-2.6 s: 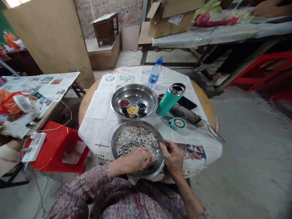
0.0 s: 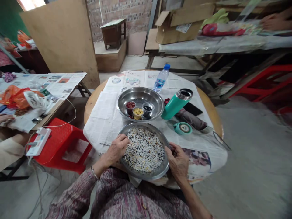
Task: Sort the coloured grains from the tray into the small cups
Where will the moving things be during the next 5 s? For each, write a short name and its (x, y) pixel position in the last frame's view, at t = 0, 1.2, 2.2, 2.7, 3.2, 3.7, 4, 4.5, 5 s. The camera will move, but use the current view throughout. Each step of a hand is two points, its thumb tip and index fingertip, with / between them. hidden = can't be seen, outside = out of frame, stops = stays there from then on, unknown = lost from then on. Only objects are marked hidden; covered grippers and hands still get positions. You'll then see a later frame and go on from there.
left hand: (127, 142)/(131, 145) (125, 129)/(126, 129) stops
right hand: (166, 146)/(167, 143) (138, 159)/(136, 161) (148, 167)/(145, 170) (136, 145)/(134, 139) (152, 142)/(148, 142) (150, 122)/(148, 123) (150, 107)/(148, 108) (148, 106)/(147, 108) (134, 157)/(134, 159)

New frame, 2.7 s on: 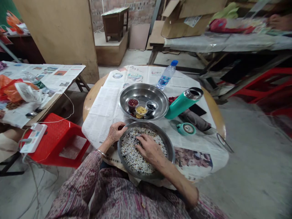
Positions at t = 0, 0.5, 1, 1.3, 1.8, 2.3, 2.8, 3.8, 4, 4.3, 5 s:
right hand: (138, 145)/(135, 139) (154, 142)/(150, 141) (155, 122)/(152, 122) (154, 105)/(151, 106) (152, 104)/(150, 107) (135, 157)/(135, 159) (135, 152)/(133, 151) (145, 113)/(142, 113) (139, 104)/(137, 104) (134, 103)/(131, 104) (133, 144)/(130, 146)

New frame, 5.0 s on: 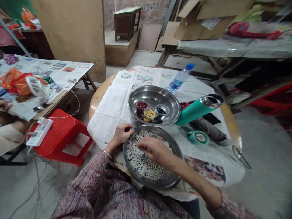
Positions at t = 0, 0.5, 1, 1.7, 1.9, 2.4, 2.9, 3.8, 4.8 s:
right hand: (140, 147)/(136, 149) (144, 136)/(142, 132) (159, 154)/(154, 155) (145, 153)/(139, 153) (150, 149)/(146, 152) (155, 118)/(151, 118) (151, 112)/(149, 115) (143, 148)/(140, 150) (156, 174)/(153, 178)

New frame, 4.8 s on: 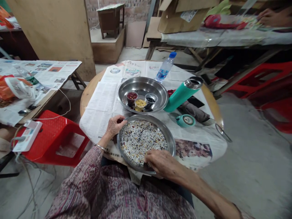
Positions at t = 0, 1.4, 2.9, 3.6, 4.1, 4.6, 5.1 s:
right hand: (150, 161)/(148, 166) (152, 133)/(149, 130) (130, 152)/(127, 153) (131, 154)/(129, 152) (151, 144)/(146, 142) (154, 111)/(151, 112) (149, 101)/(148, 101)

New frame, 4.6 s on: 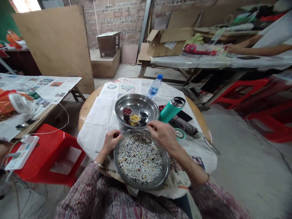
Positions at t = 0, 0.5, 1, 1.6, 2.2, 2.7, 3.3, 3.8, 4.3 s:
right hand: (148, 126)/(146, 127) (144, 116)/(143, 115) (144, 114)/(143, 115) (144, 173)/(145, 178) (126, 162)/(123, 156) (147, 154)/(146, 149) (140, 156)/(135, 155) (125, 167)/(122, 163) (144, 154)/(140, 152)

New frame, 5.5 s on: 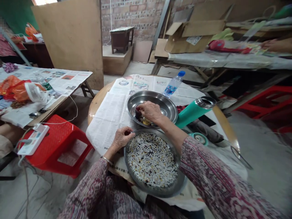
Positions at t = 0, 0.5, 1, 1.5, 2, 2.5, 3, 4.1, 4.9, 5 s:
right hand: (140, 109)/(136, 109) (142, 106)/(140, 108) (140, 173)/(140, 176) (137, 143)/(137, 137) (157, 177)/(152, 180) (147, 151)/(145, 144) (163, 180)/(159, 185) (150, 151)/(148, 146) (155, 155)/(152, 152) (147, 157)/(145, 151)

